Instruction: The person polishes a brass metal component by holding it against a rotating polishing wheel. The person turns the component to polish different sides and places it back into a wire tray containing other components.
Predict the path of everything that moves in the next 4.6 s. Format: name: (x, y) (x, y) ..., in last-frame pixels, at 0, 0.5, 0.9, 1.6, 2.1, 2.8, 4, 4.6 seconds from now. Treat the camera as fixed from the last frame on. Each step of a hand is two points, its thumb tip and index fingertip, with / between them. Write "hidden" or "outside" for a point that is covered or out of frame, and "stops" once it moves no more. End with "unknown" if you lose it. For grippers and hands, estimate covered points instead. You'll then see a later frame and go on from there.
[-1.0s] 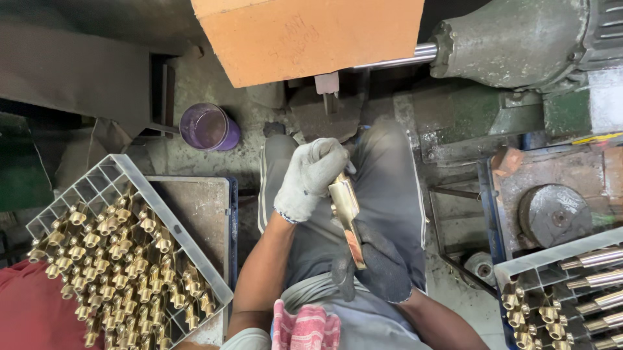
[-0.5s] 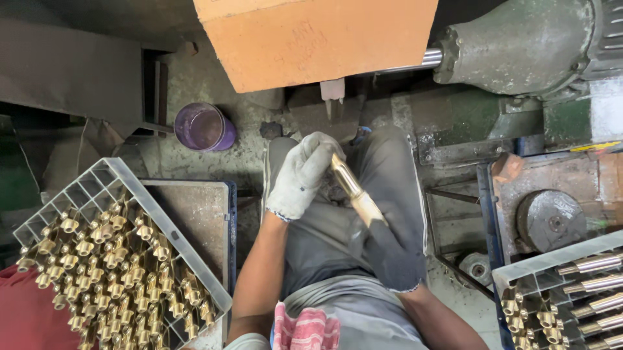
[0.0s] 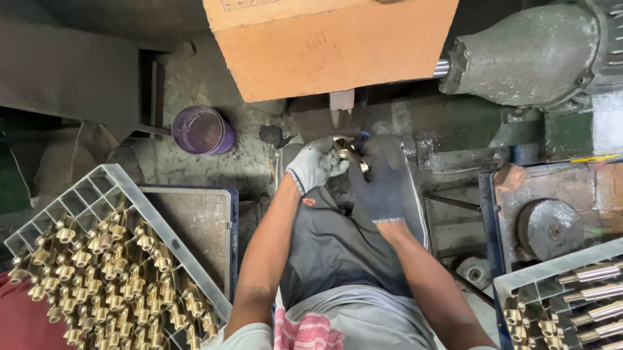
elongated brass component: (352, 156) (352, 136) (343, 129) (353, 182) (348, 181) (344, 139) (343, 211) (335, 211)
left hand: (334, 140)/(343, 140) (339, 131)/(347, 129) (333, 129)/(342, 133) (312, 178)/(321, 161) (330, 143)/(345, 145) (341, 141)/(349, 139) (300, 200)/(315, 178) (303, 210)/(312, 200)
right hand: (353, 164)/(361, 161) (351, 139)/(359, 143) (341, 129)/(353, 132) (385, 198)/(391, 182) (361, 208)/(353, 188) (345, 147)/(348, 149) (365, 242)/(363, 215) (372, 218)/(375, 198)

